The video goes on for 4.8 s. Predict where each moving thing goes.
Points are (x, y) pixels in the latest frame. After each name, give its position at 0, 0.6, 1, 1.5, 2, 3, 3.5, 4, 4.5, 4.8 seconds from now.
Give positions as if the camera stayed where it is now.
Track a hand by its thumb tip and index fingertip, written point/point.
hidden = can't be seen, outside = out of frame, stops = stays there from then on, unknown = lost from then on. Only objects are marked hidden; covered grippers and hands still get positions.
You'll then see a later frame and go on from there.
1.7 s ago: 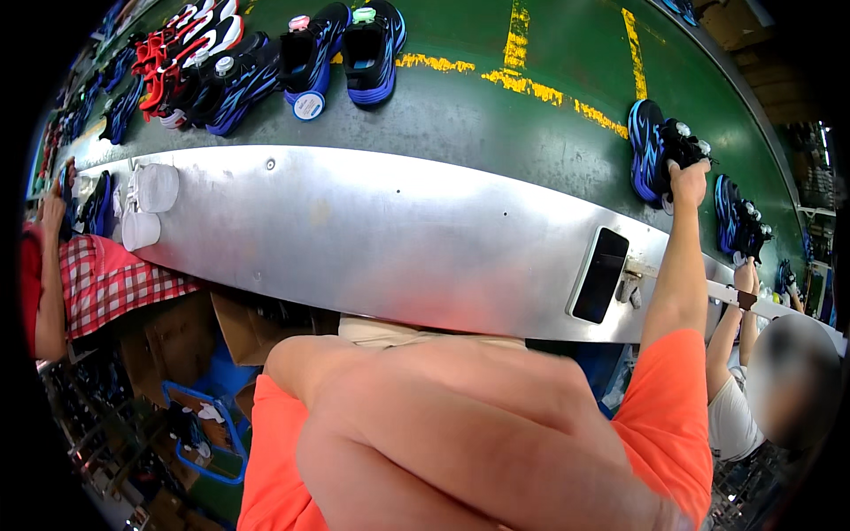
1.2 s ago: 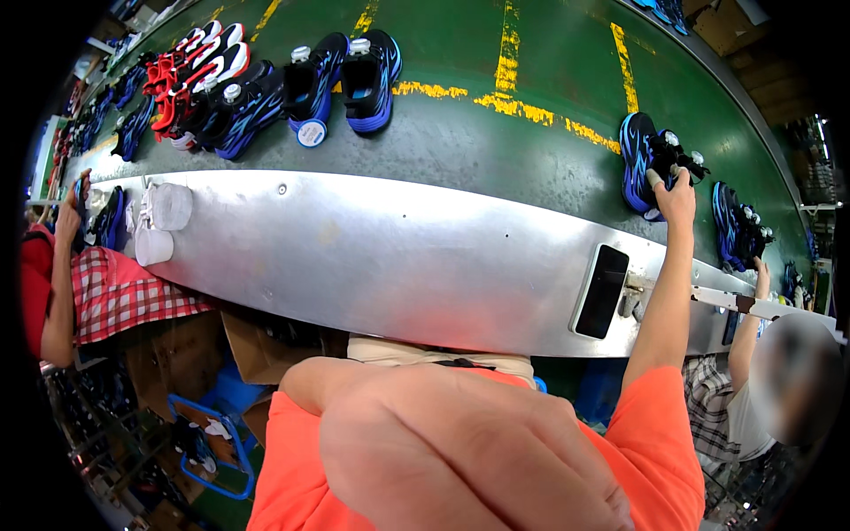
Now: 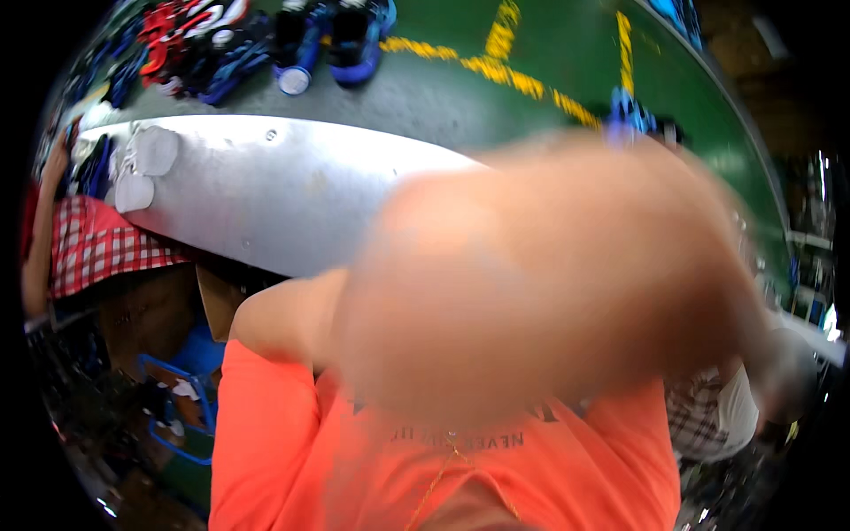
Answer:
black and blue sneaker with light-up dial: (627, 117) (438, 192) (420, 199) (420, 199) (420, 199) (413, 241) (430, 249) (458, 234) (469, 265) (477, 263)
black and blue sneaker with light-up dial: (667, 133) (481, 269) (475, 261) (474, 266) (477, 251) (473, 277) stops
left hand: (632, 339)/(707, 291) (382, 220)/(391, 192) (445, 259)/(446, 246) (450, 241)/(444, 234) (469, 291)/(464, 302) (400, 209)/(398, 204) (427, 276)/(408, 282) (427, 277)/(418, 285) (442, 258)/(434, 252) (470, 287)/(480, 266)
right hand: (623, 161)/(636, 156) (500, 341)/(483, 319) (494, 276)/(478, 228) (495, 288)/(486, 257) (491, 281)/(486, 241) (449, 247)/(422, 200) (455, 282)/(432, 241) (440, 273)/(452, 245) (502, 322)/(488, 287) (500, 333)/(501, 302)

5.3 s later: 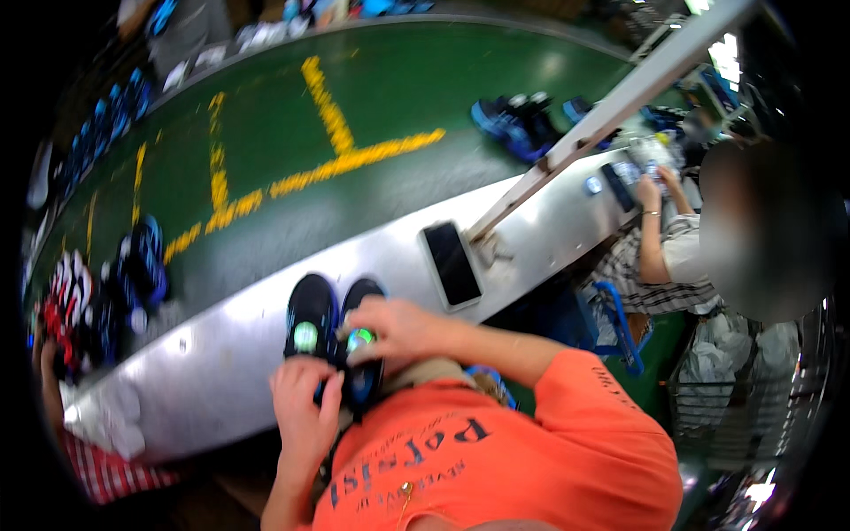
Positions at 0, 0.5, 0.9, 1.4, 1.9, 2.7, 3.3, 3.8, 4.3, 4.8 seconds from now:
black and blue sneaker with light-up dial: (311, 332) (316, 333) (316, 333) (316, 333) (316, 333) (316, 333) (316, 333) (327, 350) stops
black and blue sneaker with light-up dial: (361, 342) (373, 326) (376, 327) (374, 325) (377, 322) (378, 321) (379, 320) (386, 342) stops
left hand: (335, 381)/(330, 379) (370, 370)/(375, 368) (374, 361)/(385, 357) (379, 357)/(390, 354) (382, 355)/(396, 353) (383, 348)/(396, 347) (385, 350)/(397, 348) (333, 339)/(324, 320) (332, 345)/(320, 318) (328, 357)/(306, 322)
right hand: (357, 364)/(345, 335) (374, 355)/(361, 331) (380, 348)/(363, 324) (385, 344)/(363, 323) (382, 343)/(363, 322) (383, 345)/(368, 326) (390, 342)/(375, 324) (297, 305)/(284, 289) (292, 316)/(282, 302) (294, 319)/(280, 308)

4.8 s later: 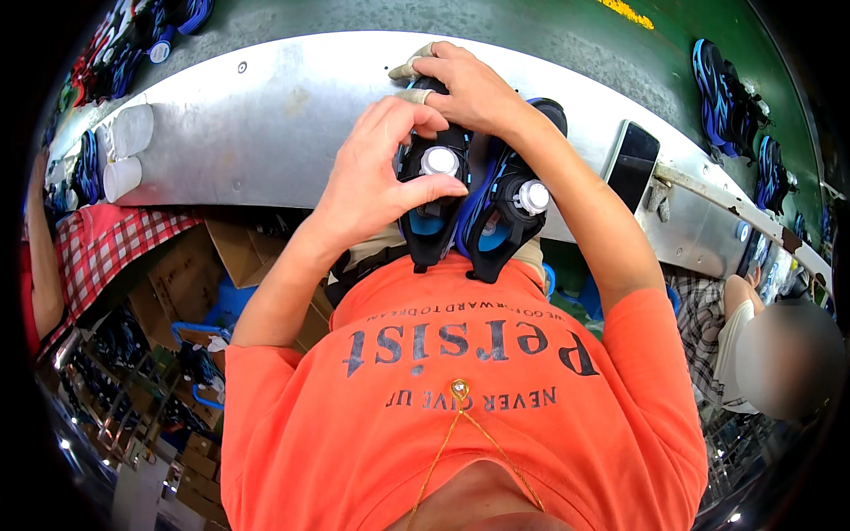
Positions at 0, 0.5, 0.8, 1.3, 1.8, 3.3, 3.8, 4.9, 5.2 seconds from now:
black and blue sneaker with light-up dial: (434, 170) (434, 177) (429, 172) (430, 160) (431, 155) outside stops
black and blue sneaker with light-up dial: (712, 96) (712, 96) (712, 96) (712, 96) (712, 96) (693, 76) (689, 77) (602, 80) (534, 152)
black and blue sneaker with light-up dial: (742, 112) (742, 112) (742, 112) (742, 112) (742, 112) (732, 89) (729, 92) (654, 64) (598, 109)
left hand: (445, 181)/(444, 120) (450, 196)/(471, 149) (389, 191)/(391, 175) (409, 201)/(433, 210) (408, 202)/(435, 206) outside outside/(619, 524) (663, 489)/(691, 486) (535, 224)/(525, 152)
right hand: (415, 98)/(402, 74) (410, 102)/(405, 75) (452, 86)/(440, 70) (445, 202)/(424, 172) (454, 200)/(421, 159) (729, 95)/(734, 98) (714, 103)/(734, 112) (673, 115)/(670, 90) (596, 166)/(607, 147)

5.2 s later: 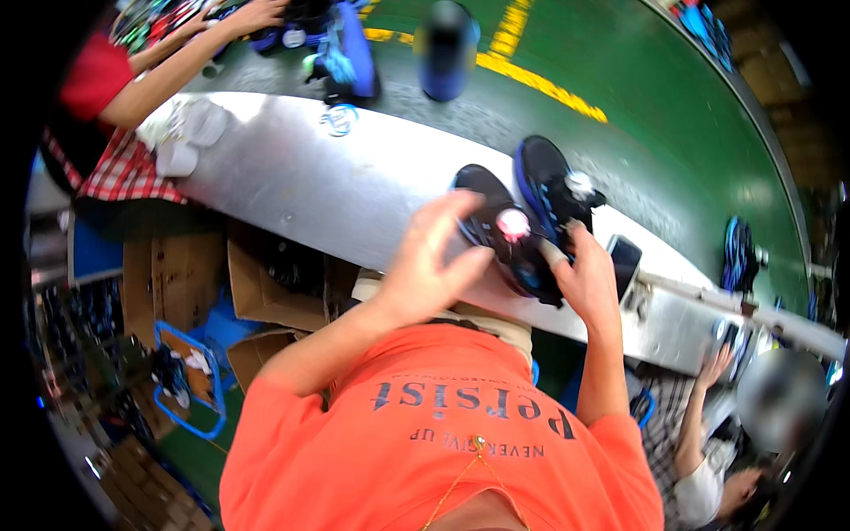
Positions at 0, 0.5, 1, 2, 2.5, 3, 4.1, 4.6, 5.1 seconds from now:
black and blue sneaker with light-up dial: (502, 232) (464, 183) (464, 183) (464, 183) (464, 183) (464, 183) (482, 221) (499, 224) (503, 221)
black and blue sneaker with light-up dial: (558, 199) (540, 244) (540, 244) (531, 251) (517, 252) (528, 255) (535, 283) stops
left hand: (484, 271)/(483, 216) (419, 184)/(435, 148) unknown
right hand: (549, 244)/(564, 232) (530, 300)/(519, 281) (573, 248)/(563, 231) (584, 231)/(585, 197) (509, 269)/(520, 225) (513, 263)/(508, 233) (509, 227)/(502, 173) (513, 242)/(500, 208) (513, 227)/(519, 214)

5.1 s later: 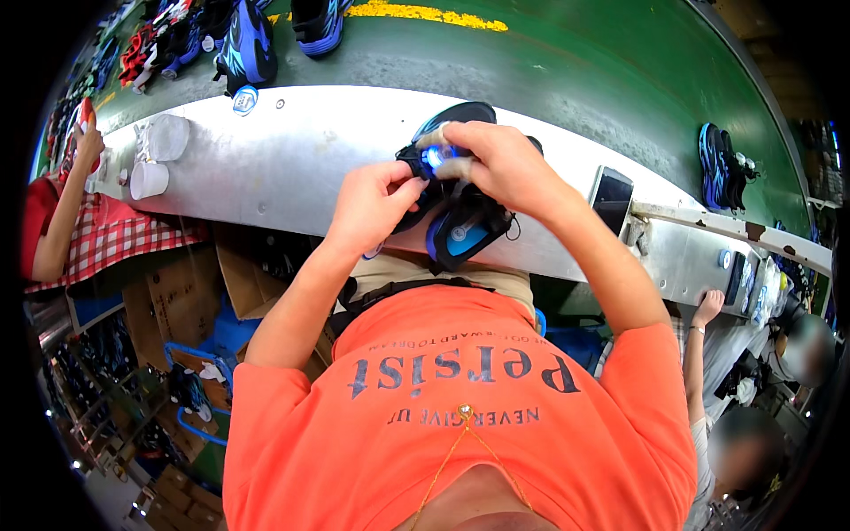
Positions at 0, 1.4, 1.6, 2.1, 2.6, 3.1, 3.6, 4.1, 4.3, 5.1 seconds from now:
black and blue sneaker with light-up dial: (432, 159) (444, 180) (444, 180) (444, 180) (444, 180) (444, 180) (444, 180) (446, 205) (444, 211) (447, 213)
black and blue sneaker with light-up dial: (475, 219) (504, 207) (504, 205) (498, 207) (503, 208) (508, 208) (508, 228) stops
left hand: (420, 180)/(416, 189) (476, 253)/(474, 248) (483, 242)/(484, 248) (490, 246)/(497, 249) (494, 249)/(500, 254) (499, 249)/(507, 255) (487, 245)/(492, 254) (455, 210)/(465, 181) (452, 216)/(464, 187) (449, 220)/(467, 183)
right hand: (439, 163)/(446, 148) (496, 225)/(483, 204) (502, 239)/(484, 208) (497, 237)/(492, 199) (505, 239)/(495, 202) (507, 239)/(503, 206) (516, 210)/(517, 189) (429, 139)/(421, 123) stops

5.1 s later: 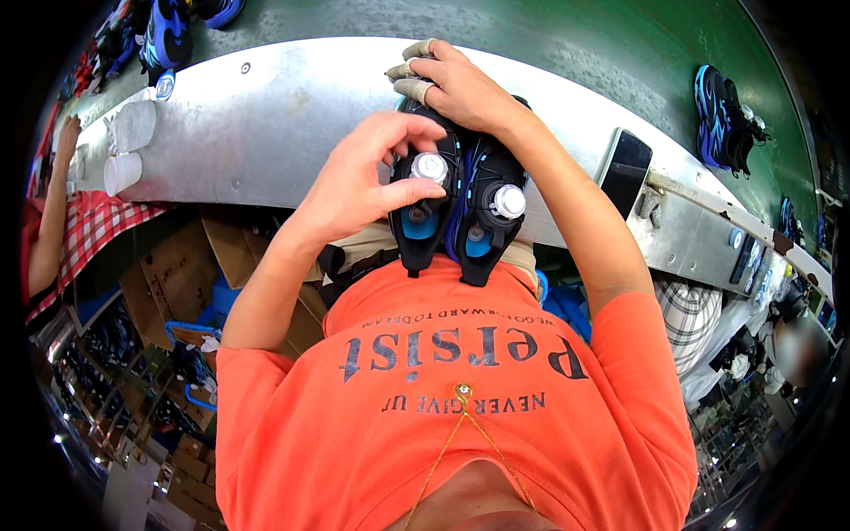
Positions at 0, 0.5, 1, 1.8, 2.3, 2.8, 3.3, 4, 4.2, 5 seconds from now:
black and blue sneaker with light-up dial: (424, 175) (430, 169) (426, 162) (423, 161) (427, 163) (435, 157) (433, 154) outside outside outside
black and blue sneaker with light-up dial: (491, 199) (491, 199) (491, 199) (491, 199) (491, 199) (503, 186) (504, 184) outside stops
black and blue sneaker with light-up dial: (711, 115) (711, 115) (711, 115) (711, 115) (711, 115) (711, 115) (711, 115) (691, 92) (683, 86) (449, 103)
black and blue sneaker with light-up dial: (740, 131) (740, 131) (740, 131) (740, 131) (740, 131) (740, 131) (740, 131) (737, 119) (723, 101) (523, 137)
left hand: (423, 189)/(445, 142) (395, 208)/(414, 217) (416, 192)/(443, 196) (412, 189)/(439, 198) (414, 192)/(441, 193) (466, 259)/(463, 231) (471, 240)/(465, 223) outside (411, 7)/outside (413, 126)/(419, 80)
right hand: (406, 87)/(396, 72) (459, 143)/(430, 111) (452, 188)/(421, 157) (443, 190)/(415, 166) (446, 184)/(432, 147) (504, 218)/(504, 181) (495, 213)/(496, 176) (713, 83)/(732, 85) (712, 106)/(722, 115) (464, 205)/(475, 165)

